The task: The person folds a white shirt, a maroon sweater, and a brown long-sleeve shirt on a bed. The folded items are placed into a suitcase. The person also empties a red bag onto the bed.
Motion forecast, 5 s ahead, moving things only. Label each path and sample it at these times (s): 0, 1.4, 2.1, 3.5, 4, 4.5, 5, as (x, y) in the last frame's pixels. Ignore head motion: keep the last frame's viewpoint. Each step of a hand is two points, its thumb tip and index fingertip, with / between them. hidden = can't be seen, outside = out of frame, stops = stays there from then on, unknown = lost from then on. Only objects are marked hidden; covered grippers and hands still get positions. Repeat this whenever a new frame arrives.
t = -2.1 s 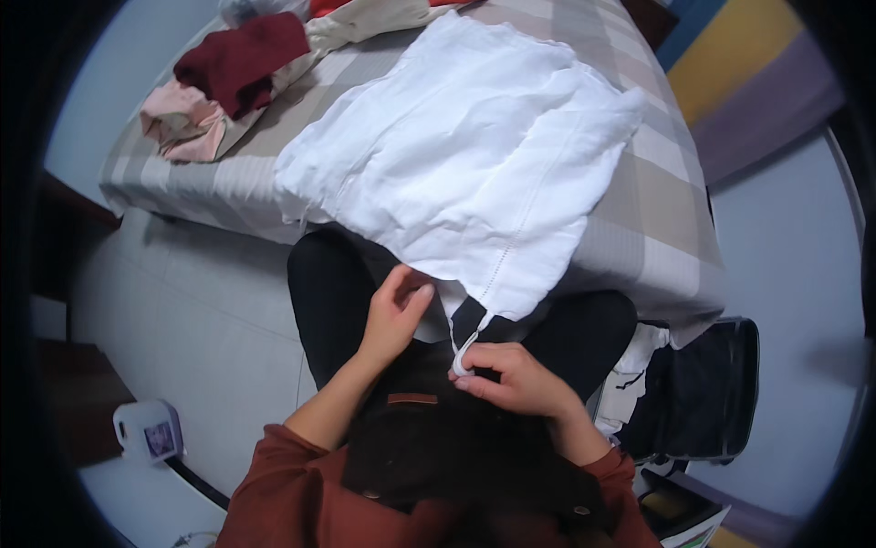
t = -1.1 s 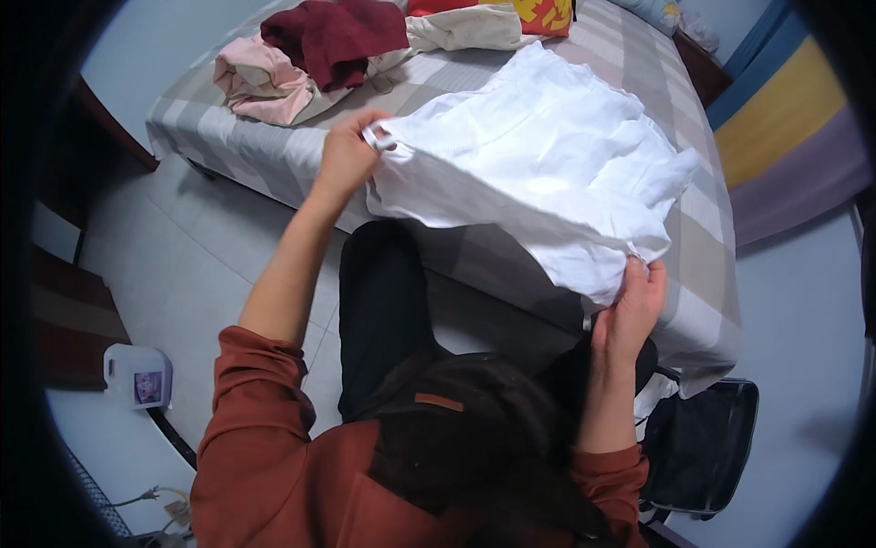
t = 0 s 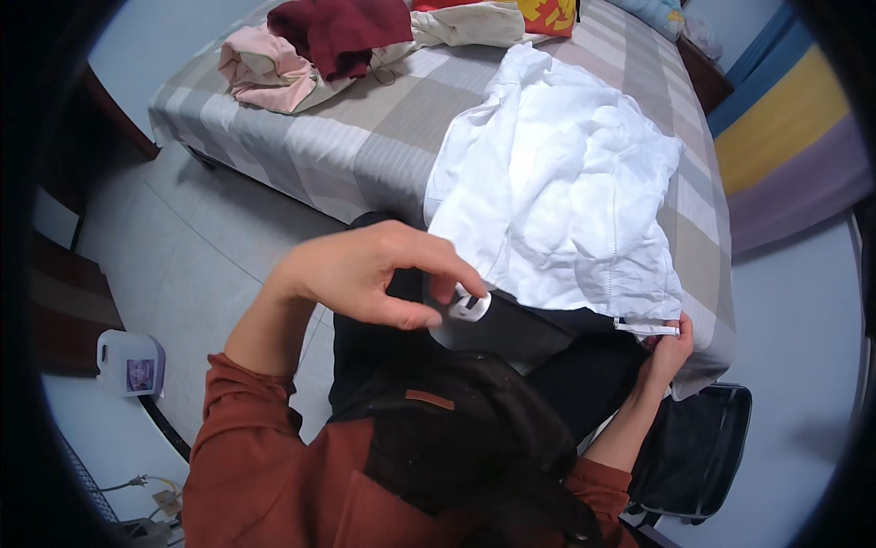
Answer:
white strappy shirt: (561, 192) (576, 194) (652, 202) (565, 136) (552, 173) (559, 156) (567, 159)
left hand: (441, 322)/(473, 298) (482, 189)/(487, 172) (583, 237)/(577, 195) (375, 151)/(377, 147) (509, 258)/(514, 242) (550, 232)/(548, 226) (556, 233)/(553, 220)
right hand: (673, 313)/(669, 309) (638, 116)/(626, 110) (759, 117)/(745, 104) (688, 255)/(681, 243) (596, 262)/(609, 240) (572, 241)/(580, 236) (575, 237)/(583, 235)

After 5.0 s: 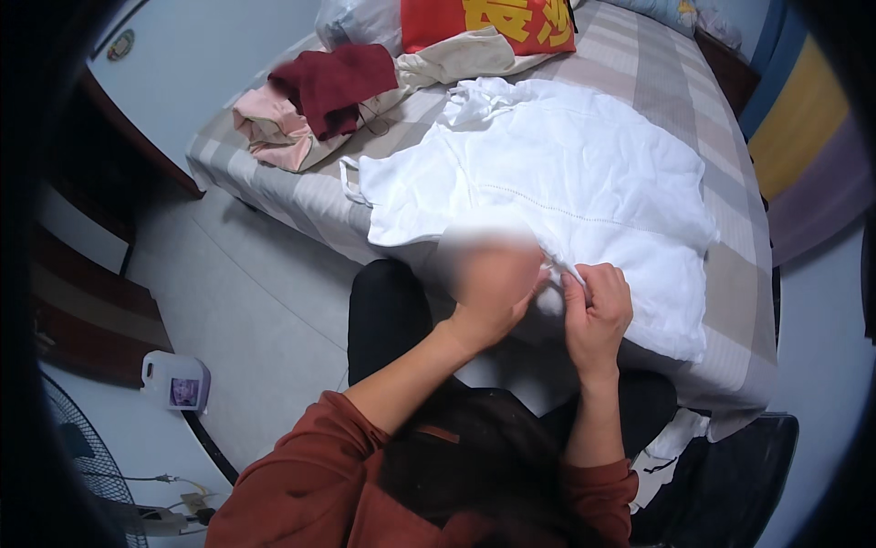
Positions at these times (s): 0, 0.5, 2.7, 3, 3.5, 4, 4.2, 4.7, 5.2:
white strappy shirt: (547, 192) (552, 192) (593, 104) (715, 21) (613, 182) (593, 226) (594, 199) (579, 172) (590, 179)
left hand: (544, 275)/(539, 262) (531, 257)/(527, 254) unknown

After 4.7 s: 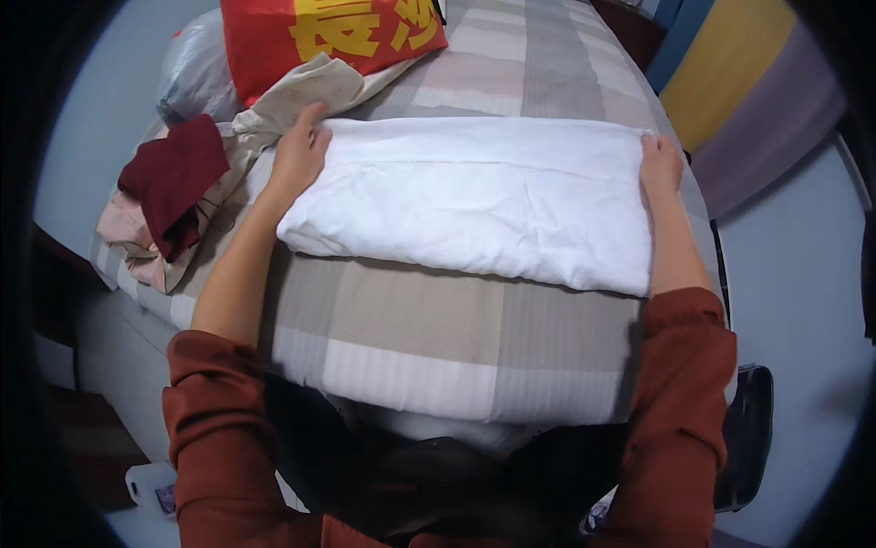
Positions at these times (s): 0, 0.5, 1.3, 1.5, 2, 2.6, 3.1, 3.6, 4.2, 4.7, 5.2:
white strappy shirt: (472, 199) (486, 206) (486, 192) (473, 198) (481, 190) (424, 213) (487, 244) (483, 248) (540, 261) (524, 259) (508, 249)
left hand: (327, 136)/(326, 112) (473, 173)/(466, 133) (478, 209)/(481, 162) (383, 192)/(362, 155) (343, 266)/(343, 204) (167, 97)/(198, 69) (360, 205)/(351, 188) (265, 259)/(262, 210) (326, 302)/(352, 287) (489, 173)/(507, 151) (391, 197)/(378, 164)
right hand: (645, 137)/(651, 146) (491, 152)/(506, 132) (464, 182)/(477, 150) (610, 223)/(629, 199) (670, 253)/(672, 263) unknown

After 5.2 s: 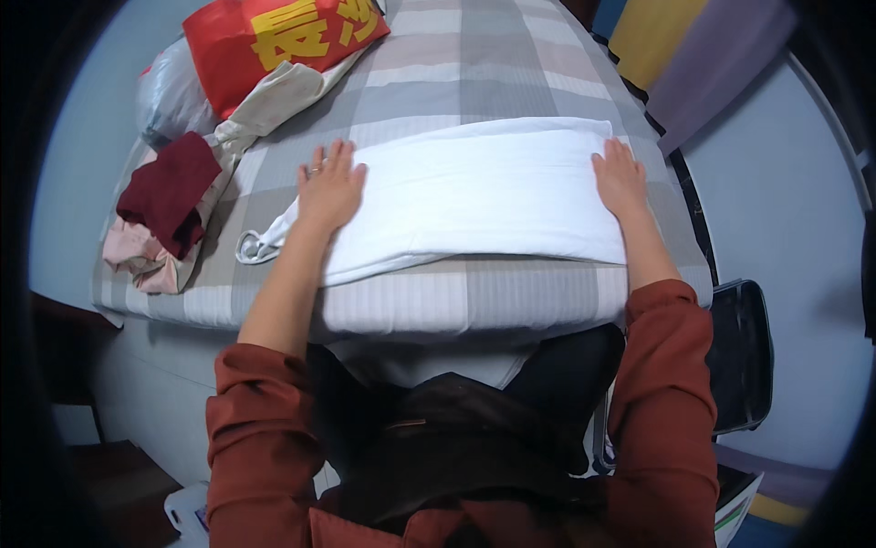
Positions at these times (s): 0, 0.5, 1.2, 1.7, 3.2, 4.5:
white strappy shirt: (465, 195) (462, 194) (441, 191) (459, 198) (531, 190) (536, 185)
left hand: (357, 169)/(341, 145) (419, 214)/(406, 176) (266, 245)/(266, 213) (243, 172)/(254, 185) (479, 238)/(462, 185) (501, 254)/(487, 206)
right hand: (595, 159)/(612, 142) (472, 214)/(487, 176) (577, 207)/(585, 163) (375, 284)/(378, 224) (476, 190)/(469, 158) (675, 206)/(663, 206)

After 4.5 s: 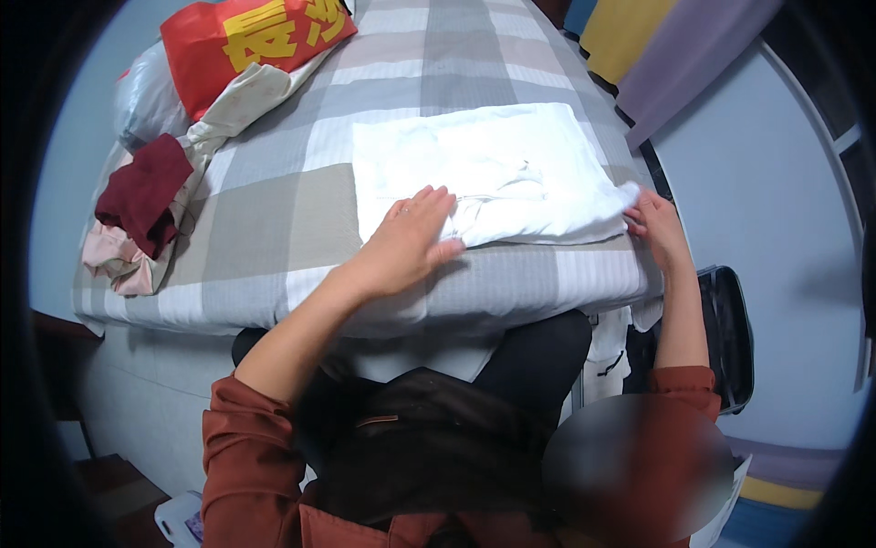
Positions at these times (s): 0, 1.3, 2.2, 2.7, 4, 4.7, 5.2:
white strappy shirt: (493, 175) (570, 167) (573, 185) (708, 359) (652, 348) (635, 357) (633, 355)
left hand: (455, 242)/(442, 196) (579, 190)/(583, 153) (523, 193)/(521, 196) (520, 290)/(530, 225) (512, 306)/(513, 225) (499, 312)/(488, 217) (539, 310)/(537, 243)
right hand: (637, 189)/(625, 191) (600, 200)/(595, 181) (592, 193)/(574, 189) (728, 390)/(720, 371) (631, 347)/(623, 345) (612, 339)/(628, 346) (657, 337)/(660, 338)

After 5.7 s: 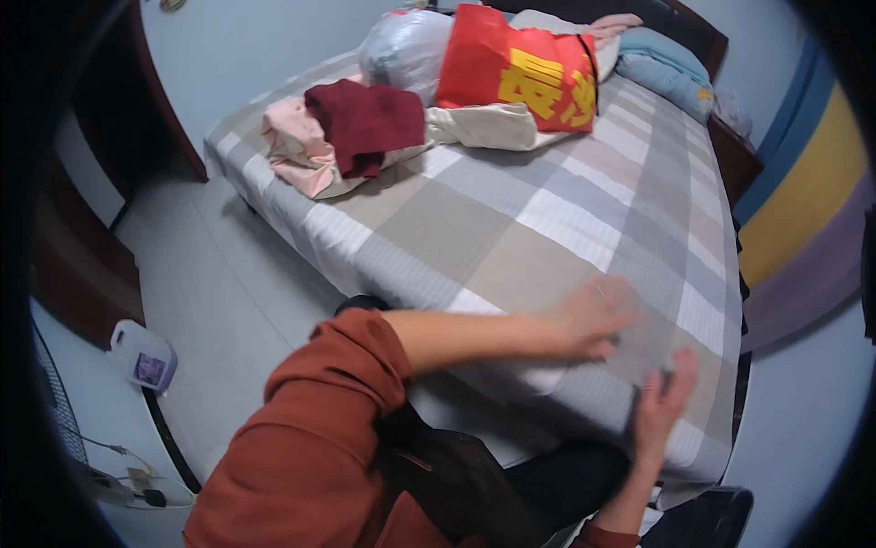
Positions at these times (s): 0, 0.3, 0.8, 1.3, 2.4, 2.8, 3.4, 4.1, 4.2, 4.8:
maroon sweater: (364, 121) (364, 110) (368, 106) (468, 149) (556, 298) (569, 294) (549, 340) (555, 346) (542, 352) (529, 353)
left hand: (606, 350)/(631, 315) (364, 140)/(368, 129) outside outside (521, 283)/(548, 253) (548, 150)/(553, 163) (424, 136)/(423, 120) (518, 231)/(528, 223) (509, 242)/(519, 235) (482, 259)/(501, 258)
right hand: (654, 378)/(676, 355) (624, 369)/(634, 358) (563, 284)/(577, 245) (617, 194)/(617, 188) (662, 361)/(680, 351) (719, 384)/(716, 377) (697, 466)/(699, 460) (673, 368)/(686, 345) (660, 375)/(673, 351) (653, 404)/(655, 386)

